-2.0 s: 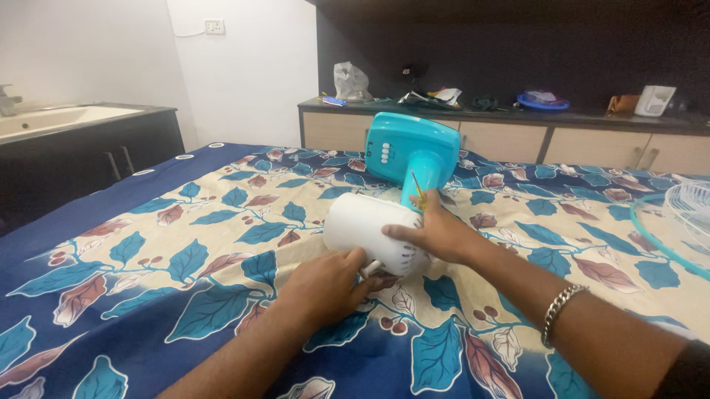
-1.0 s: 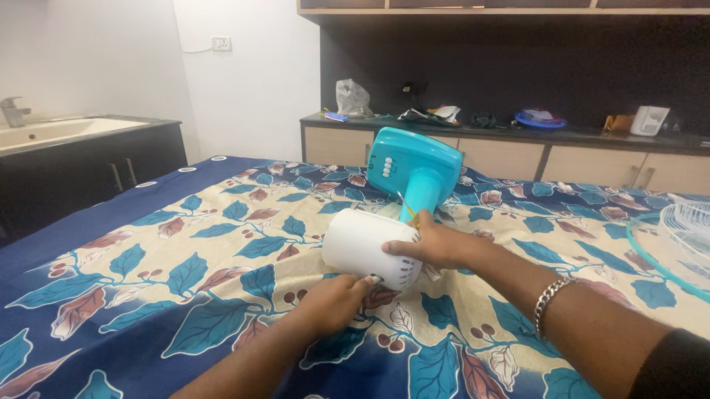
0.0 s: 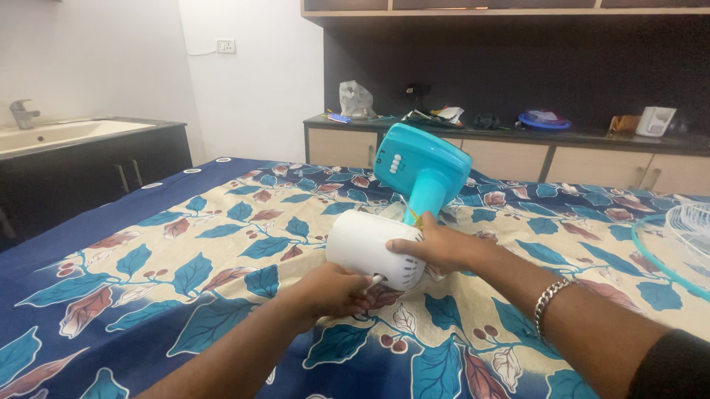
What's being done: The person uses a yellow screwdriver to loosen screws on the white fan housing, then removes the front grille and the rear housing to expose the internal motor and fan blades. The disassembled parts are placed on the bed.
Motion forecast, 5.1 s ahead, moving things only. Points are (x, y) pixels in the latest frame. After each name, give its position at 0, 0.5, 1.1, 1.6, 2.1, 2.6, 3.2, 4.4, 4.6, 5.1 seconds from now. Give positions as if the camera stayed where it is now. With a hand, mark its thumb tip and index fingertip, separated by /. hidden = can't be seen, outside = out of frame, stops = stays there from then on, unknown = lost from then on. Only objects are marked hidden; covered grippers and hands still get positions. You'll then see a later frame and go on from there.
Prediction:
left hand: (372, 280)/(377, 290) (383, 301)/(363, 286) (371, 292)/(364, 292) (372, 274)/(374, 284) (370, 290)/(358, 278) (377, 286)/(379, 290) (371, 295)/(361, 280) (375, 294)/(357, 275) (365, 290)/(353, 285) (363, 297)/(355, 276)
right hand: (389, 247)/(424, 219) (390, 246)/(420, 223) (393, 247)/(412, 225) (393, 247)/(411, 226) (392, 244)/(411, 223) stops

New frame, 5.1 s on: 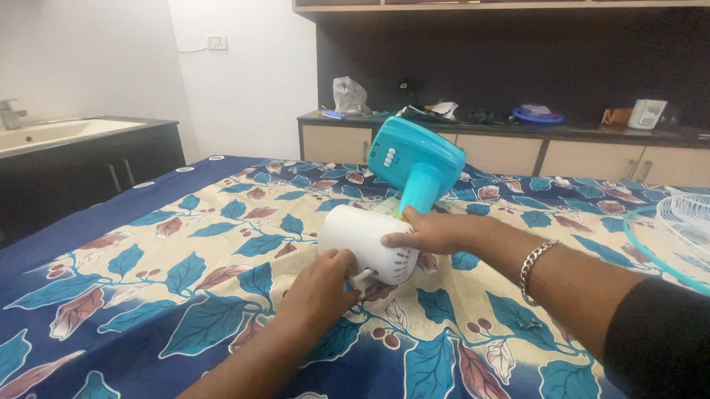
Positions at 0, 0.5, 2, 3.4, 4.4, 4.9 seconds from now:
left hand: (357, 295)/(349, 273) (362, 288)/(348, 284) (364, 277)/(361, 295) (370, 280)/(362, 278) (367, 279)/(359, 272) (353, 268)/(364, 277)

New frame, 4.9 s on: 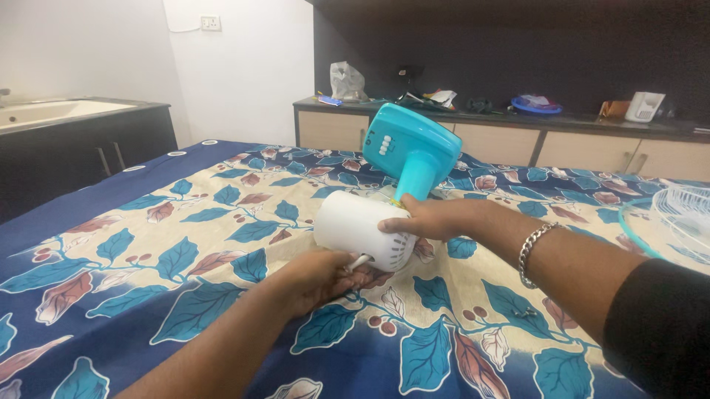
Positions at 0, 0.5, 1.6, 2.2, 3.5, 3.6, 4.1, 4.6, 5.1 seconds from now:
left hand: (349, 256)/(360, 266) (361, 266)/(353, 267) (364, 283)/(357, 261) (365, 283)/(344, 264) (364, 281)/(347, 265) (362, 272)/(348, 266) (366, 258)/(369, 272) (362, 260)/(368, 271) (359, 262)/(344, 264)

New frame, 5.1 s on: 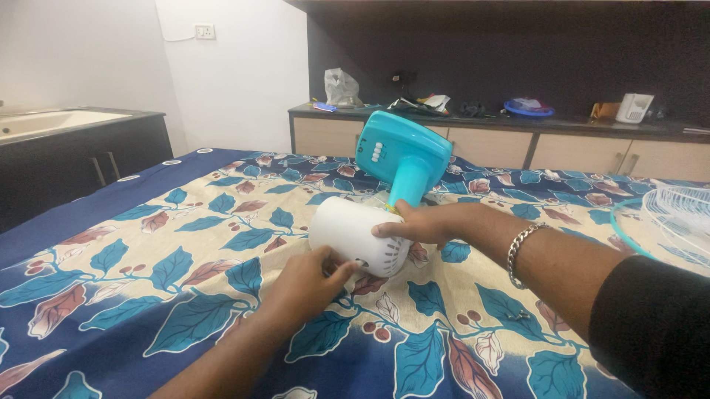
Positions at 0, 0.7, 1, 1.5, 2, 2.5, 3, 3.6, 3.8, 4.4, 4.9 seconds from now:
left hand: (352, 268)/(338, 270) (357, 276)/(341, 270) (356, 260)/(365, 274) (362, 270)/(349, 268) (355, 266)/(356, 269) (360, 260)/(349, 269) (350, 260)/(359, 272) (357, 271)/(344, 280) (358, 268)/(351, 273) (355, 263)/(363, 273) (350, 278)/(343, 276)

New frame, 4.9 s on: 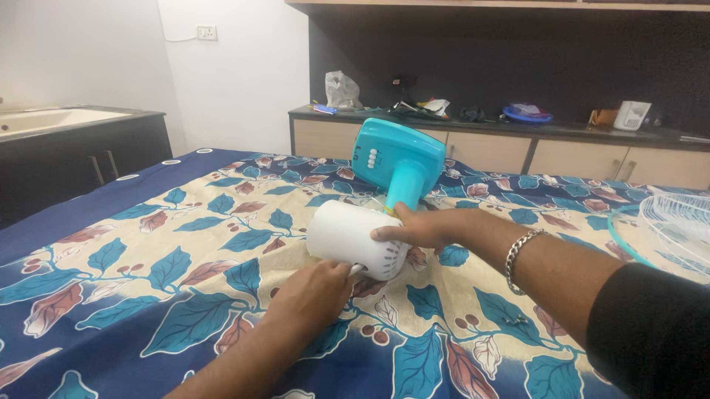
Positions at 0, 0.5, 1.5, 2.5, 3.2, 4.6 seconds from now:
left hand: (350, 281)/(343, 279) (358, 269)/(365, 283) (352, 259)/(350, 277) (354, 261)/(349, 274) (352, 278)/(339, 272) (351, 275)/(343, 273)

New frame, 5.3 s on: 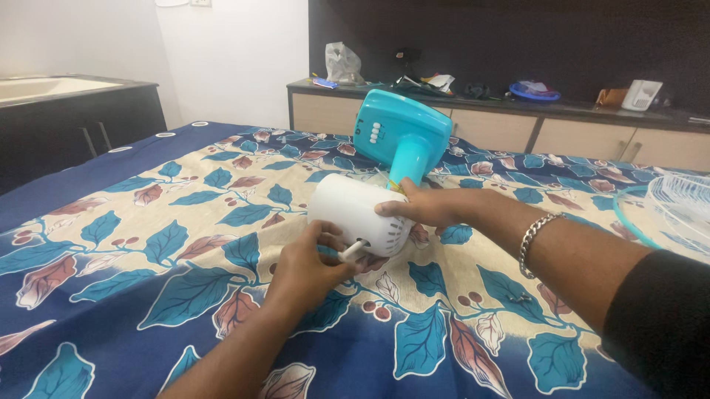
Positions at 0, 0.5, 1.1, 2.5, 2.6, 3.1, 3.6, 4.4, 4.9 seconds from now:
teal and white table fan body: (405, 168) (404, 169) (404, 168) (403, 168) (403, 169) (424, 175) stops
yellow screwdriver: (396, 187) (396, 187) (395, 187) (399, 184) (402, 185) (468, 196) (544, 231) (657, 278) (692, 288)
small white oscillation knob: (352, 250) (352, 250) (351, 251) (353, 245) (356, 238) (421, 209) (502, 230) (488, 270) hidden
left hand: (355, 266)/(338, 235) (357, 266)/(338, 245) (359, 268)/(341, 255) (352, 256)/(337, 243) (356, 250)/(342, 239) (416, 217)/(411, 201) (513, 241)/(526, 208) (507, 291)/(498, 272) (454, 198)/(450, 177)
right hand: (379, 207)/(396, 190) (379, 209)/(395, 190) (378, 208)/(397, 189) (380, 210)/(403, 189) (378, 211)/(405, 185) (453, 200)/(438, 221) (528, 233)/(521, 256) (646, 297)/(648, 281) (679, 307)/(700, 299)

